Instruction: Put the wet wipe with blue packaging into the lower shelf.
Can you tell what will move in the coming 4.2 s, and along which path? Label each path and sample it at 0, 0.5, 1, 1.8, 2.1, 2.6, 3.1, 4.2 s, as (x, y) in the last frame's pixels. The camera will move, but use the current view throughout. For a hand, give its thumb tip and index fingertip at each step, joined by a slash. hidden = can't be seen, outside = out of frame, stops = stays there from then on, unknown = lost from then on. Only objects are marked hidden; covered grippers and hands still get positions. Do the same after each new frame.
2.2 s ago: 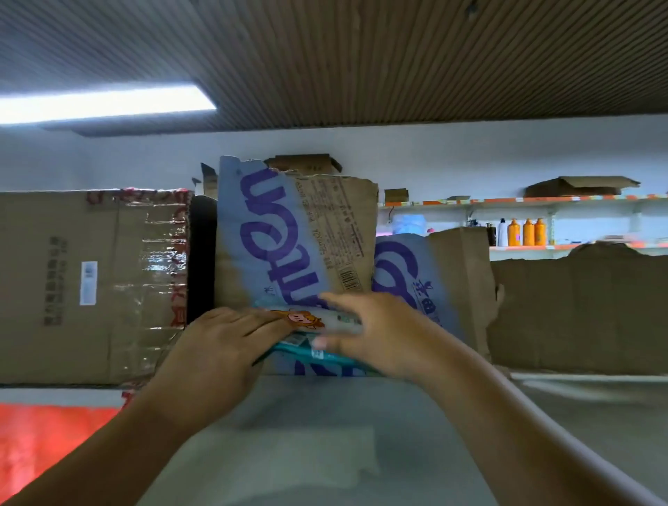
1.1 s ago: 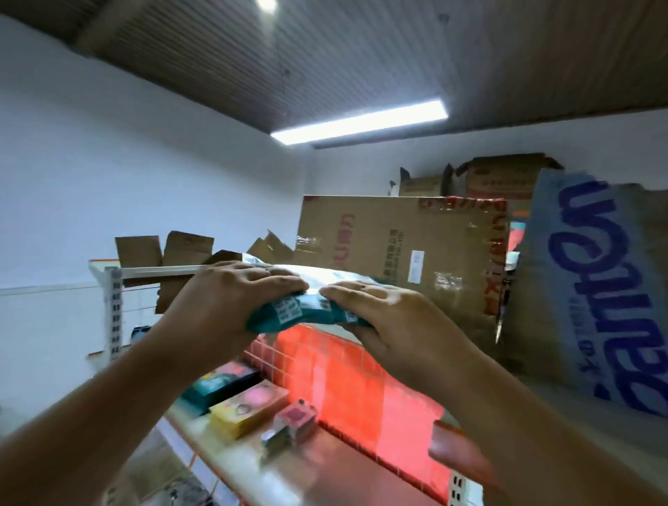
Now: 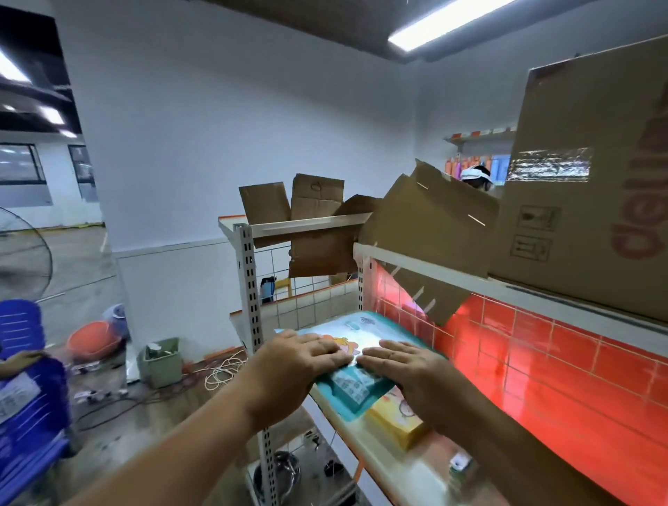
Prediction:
teal-blue wet wipe pack: (353, 355) (351, 340) (347, 343) (356, 346) stops
left hand: (324, 379)/(355, 353) (330, 350)/(351, 331) (330, 350)/(348, 332) (342, 364)/(357, 350) (344, 364)/(358, 347) (350, 356)/(359, 348) (350, 348)/(356, 340) (349, 343)/(351, 323)
right hand: (391, 375)/(357, 351) (377, 353)/(354, 332) (364, 354)/(353, 337) (375, 362)/(363, 342) (377, 359)/(363, 339) (377, 358)/(363, 340) (362, 358)/(360, 348) (346, 358)/(368, 352)

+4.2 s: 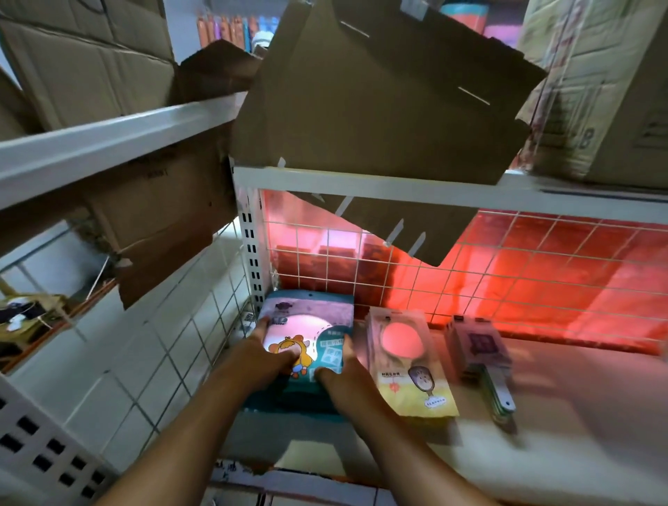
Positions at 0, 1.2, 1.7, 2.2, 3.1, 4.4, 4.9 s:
yellow boxed pink hairbrush: (408, 363) (402, 362) (402, 364) (402, 362) (393, 368) stops
left hand: (299, 346)/(268, 310) (395, 354)/(376, 339) (396, 355)/(380, 338) (403, 351)/(378, 336) (475, 339)/(484, 351) unknown
right hand: (314, 373)/(328, 339) (414, 362)/(414, 350) (417, 368)/(415, 353) (422, 359)/(421, 347) (496, 349)/(484, 342) unknown

